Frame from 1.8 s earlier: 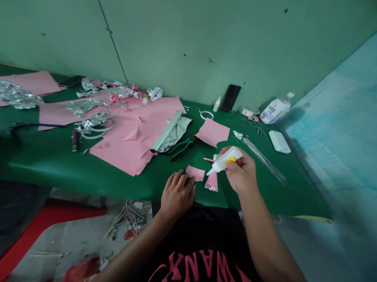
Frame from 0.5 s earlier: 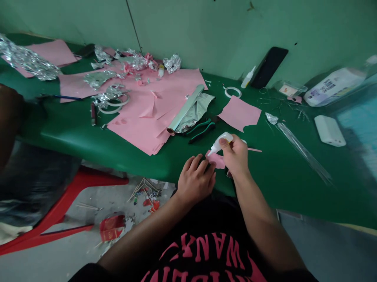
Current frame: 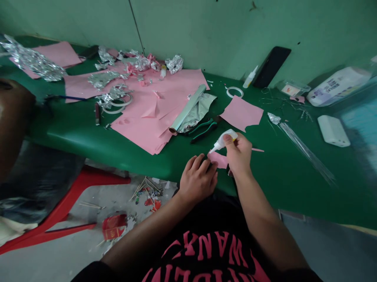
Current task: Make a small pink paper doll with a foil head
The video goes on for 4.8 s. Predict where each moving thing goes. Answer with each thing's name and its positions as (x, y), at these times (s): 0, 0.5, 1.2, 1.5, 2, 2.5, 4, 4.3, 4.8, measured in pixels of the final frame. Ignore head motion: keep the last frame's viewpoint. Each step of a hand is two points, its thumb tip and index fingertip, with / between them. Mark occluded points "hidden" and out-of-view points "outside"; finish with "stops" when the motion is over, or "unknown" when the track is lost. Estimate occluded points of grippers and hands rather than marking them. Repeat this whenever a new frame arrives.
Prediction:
white glue bottle with yellow label: (226, 139) (240, 140) (228, 140) (224, 147) (223, 145) (225, 136) (224, 146) (226, 136) (228, 146)
right hand: (226, 133)/(225, 141) (231, 138)/(240, 137) (250, 110)/(238, 132) (235, 119)/(238, 139) (231, 120)/(236, 136) (233, 124)/(233, 120) (233, 121)/(237, 137) (236, 117)/(234, 129) (241, 118)/(239, 130)

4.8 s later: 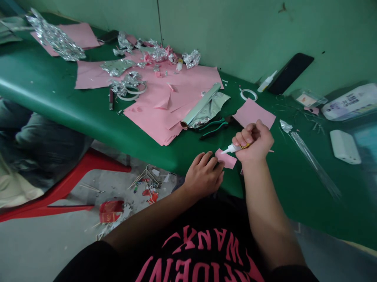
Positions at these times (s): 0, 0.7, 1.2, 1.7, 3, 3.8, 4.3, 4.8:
white glue bottle with yellow label: (240, 146) (235, 146) (233, 145) (235, 143) (260, 157) (249, 161) (250, 156) (247, 153)
right hand: (258, 119)/(253, 132) (248, 121)/(250, 133) (243, 122)/(247, 133) (246, 121)/(249, 132) (273, 133)/(272, 151) (257, 134)/(261, 154) (260, 130)/(262, 150) (258, 127)/(259, 146)

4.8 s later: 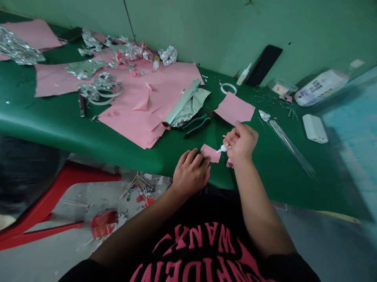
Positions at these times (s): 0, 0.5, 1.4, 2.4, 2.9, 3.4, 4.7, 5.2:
white glue bottle with yellow label: (229, 146) (216, 144) (230, 148) (220, 152) (211, 147) (221, 153) (226, 150) (228, 149)
right hand: (236, 121)/(239, 139) (224, 117)/(226, 134) (237, 123)/(240, 140) (224, 125)/(229, 143) (215, 121)/(220, 136) (226, 127)/(232, 144) (231, 127)/(237, 142) (234, 126)/(237, 142)

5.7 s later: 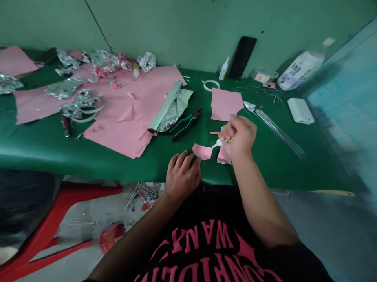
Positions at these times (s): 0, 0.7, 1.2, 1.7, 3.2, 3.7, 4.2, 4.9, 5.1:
white glue bottle with yellow label: (225, 141) (281, 132) (283, 130) (289, 139) (279, 143) stops
small curved pink paper piece: (202, 152) (200, 153) (199, 154) (194, 157) (193, 160) (189, 152) (215, 77) outside outside
pink paper doll with foil head: (223, 154) (223, 154) (223, 154) (223, 154) (223, 154) (222, 149) (249, 126) (247, 73) (244, 72)
left hand: (198, 167)/(201, 159) (196, 166)/(199, 161) (195, 166)/(200, 162) (189, 170)/(195, 165) (185, 159)/(184, 163) (179, 151)/(178, 155) (209, 76)/(205, 84) outside/(226, 8) (225, 3)/(223, 12)
right hand: (231, 115)/(236, 132) (279, 133)/(286, 131) (287, 133)/(282, 136) (279, 144)/(280, 147) (207, 164)/(203, 171) (222, 143)/(230, 147) (249, 112)/(243, 115) (256, 54)/(250, 58) (252, 50)/(244, 56)

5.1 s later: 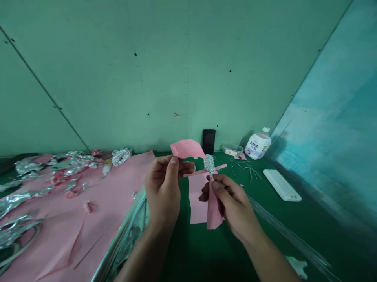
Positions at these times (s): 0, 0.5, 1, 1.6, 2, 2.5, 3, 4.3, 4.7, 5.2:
small curved pink paper piece: (188, 149) (176, 167) (183, 169) (187, 152) (203, 171) (210, 212) (209, 212) (222, 170) (204, 164) (202, 162)
pink paper doll with foil head: (213, 197) (212, 196) (221, 187) (219, 195) (227, 182) (220, 199) (220, 198) (240, 180) (234, 181) (232, 176)
left hand: (176, 157)/(176, 160) (181, 163)/(179, 159) (170, 174)/(173, 178) (172, 160)/(175, 164) (188, 169)/(187, 176) (198, 195)/(197, 201) (198, 195)/(195, 203) (217, 180)/(217, 190) (195, 173)/(191, 181) (193, 172)/(192, 181)
right hand: (214, 181)/(209, 180) (213, 181)/(208, 177) (221, 175)/(219, 172) (219, 179)/(217, 173) (226, 171)/(225, 169) (213, 188)/(208, 179) (212, 196)/(208, 182) (234, 170)/(239, 168) (231, 170)/(226, 166) (230, 173)/(221, 171)

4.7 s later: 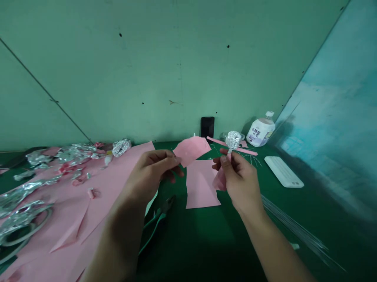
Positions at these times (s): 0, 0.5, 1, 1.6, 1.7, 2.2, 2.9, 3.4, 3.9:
small curved pink paper piece: (191, 150) (190, 148) (192, 149) (186, 145) (184, 144) (185, 150) (186, 158) (187, 158) (187, 161)
pink paper doll with foil head: (225, 167) (223, 161) (219, 160) (220, 169) (218, 172) (216, 177) (216, 182) stops
left hand: (182, 159)/(178, 167) (180, 158)/(180, 167) (182, 159)/(182, 169) (179, 156)/(181, 163) (177, 155)/(179, 162) (177, 160)/(176, 169) (179, 164)/(170, 172) (179, 165)/(171, 170) (181, 171)/(180, 173)
right hand: (222, 155)/(218, 152) (220, 159)/(212, 157) (219, 160)/(212, 156) (221, 160)/(213, 161) (220, 161)/(212, 162) (216, 165)/(211, 179) (214, 167)/(207, 179) (213, 167)/(204, 174) (212, 169)/(207, 180)

